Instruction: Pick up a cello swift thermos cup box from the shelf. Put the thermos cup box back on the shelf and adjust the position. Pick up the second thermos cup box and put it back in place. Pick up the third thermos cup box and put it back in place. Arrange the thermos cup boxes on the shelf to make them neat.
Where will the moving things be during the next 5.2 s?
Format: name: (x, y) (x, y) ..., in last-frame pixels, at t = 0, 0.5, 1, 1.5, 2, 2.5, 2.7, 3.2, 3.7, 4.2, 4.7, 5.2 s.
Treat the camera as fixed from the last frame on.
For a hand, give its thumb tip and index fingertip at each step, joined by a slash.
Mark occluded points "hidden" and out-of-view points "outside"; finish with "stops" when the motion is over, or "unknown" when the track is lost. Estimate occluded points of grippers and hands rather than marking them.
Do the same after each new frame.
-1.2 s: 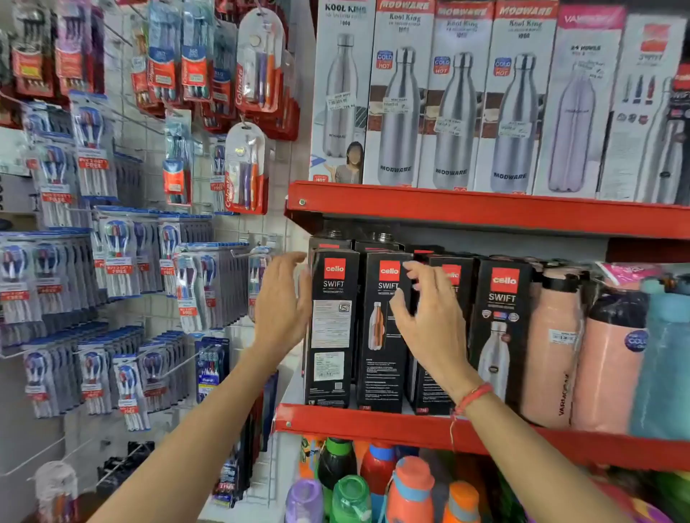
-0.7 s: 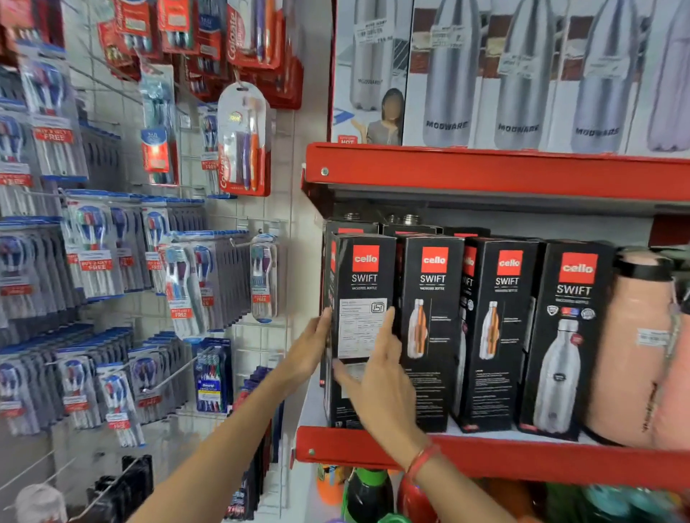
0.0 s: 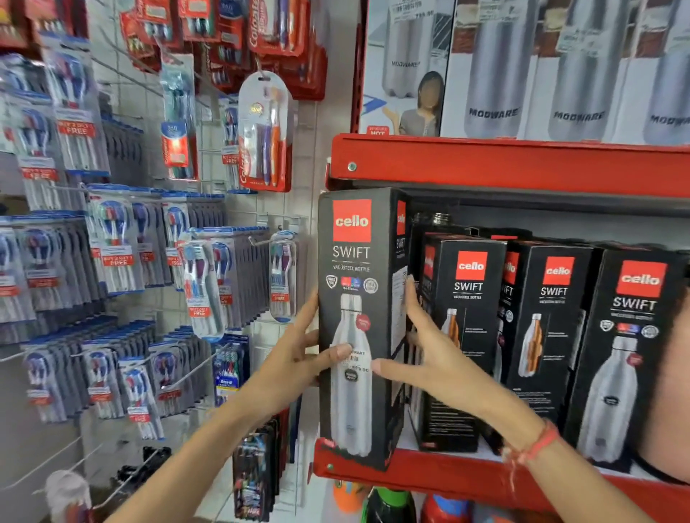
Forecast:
black Cello Swift bottle box with price sticker: (361, 329) (370, 335) (372, 343) stops
black Cello Swift bottle box: (458, 344) (458, 344) (458, 344) (470, 338) (485, 349) (454, 347) stops
black Cello Swift bottle box: (541, 345) (541, 345) (541, 345) (541, 345) (541, 345) (541, 345) (541, 345) (539, 352) (569, 343) (532, 348) (539, 354) (531, 354)
left hand: (347, 350)/(331, 287) (370, 352)/(338, 297) (367, 359)/(338, 297) (406, 350)/(395, 312) (500, 394)/(442, 286) (440, 377)/(425, 303) (435, 374)/(422, 302) (490, 356)/(491, 324) (570, 392)/(514, 304) (520, 379)/(518, 300) (517, 358)/(498, 304) (355, 363)/(346, 334)
right hand: (368, 362)/(408, 273) (375, 357)/(404, 287) (410, 333)/(425, 295) (434, 345)/(507, 290) (511, 367)/(543, 276) (466, 347)/(500, 278) (468, 345)/(492, 282) (506, 365)/(579, 317) (583, 364)/(654, 277) (544, 356)/(570, 286) (550, 340)/(593, 270) (384, 410)/(408, 360)

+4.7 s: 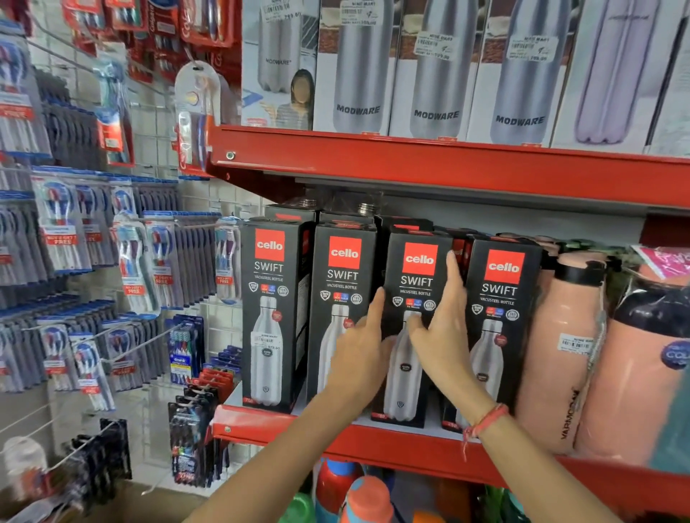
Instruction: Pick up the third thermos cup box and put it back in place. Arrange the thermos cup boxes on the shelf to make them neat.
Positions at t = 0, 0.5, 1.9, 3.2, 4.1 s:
black Cello Swift bottle box: (341, 319) (341, 319) (337, 321) (327, 324) (327, 324)
black Cello Swift bottle box: (411, 329) (405, 329) (405, 329) (409, 330) (397, 332)
left hand: (390, 331)/(377, 282) (230, 329)/(239, 306) (281, 358)/(299, 358) (373, 375)/(370, 360) (372, 392)/(376, 405)
right hand: (415, 315)/(450, 253) (265, 373)/(299, 331) (325, 381)/(360, 353) (402, 389)/(433, 368) (403, 409)/(421, 372)

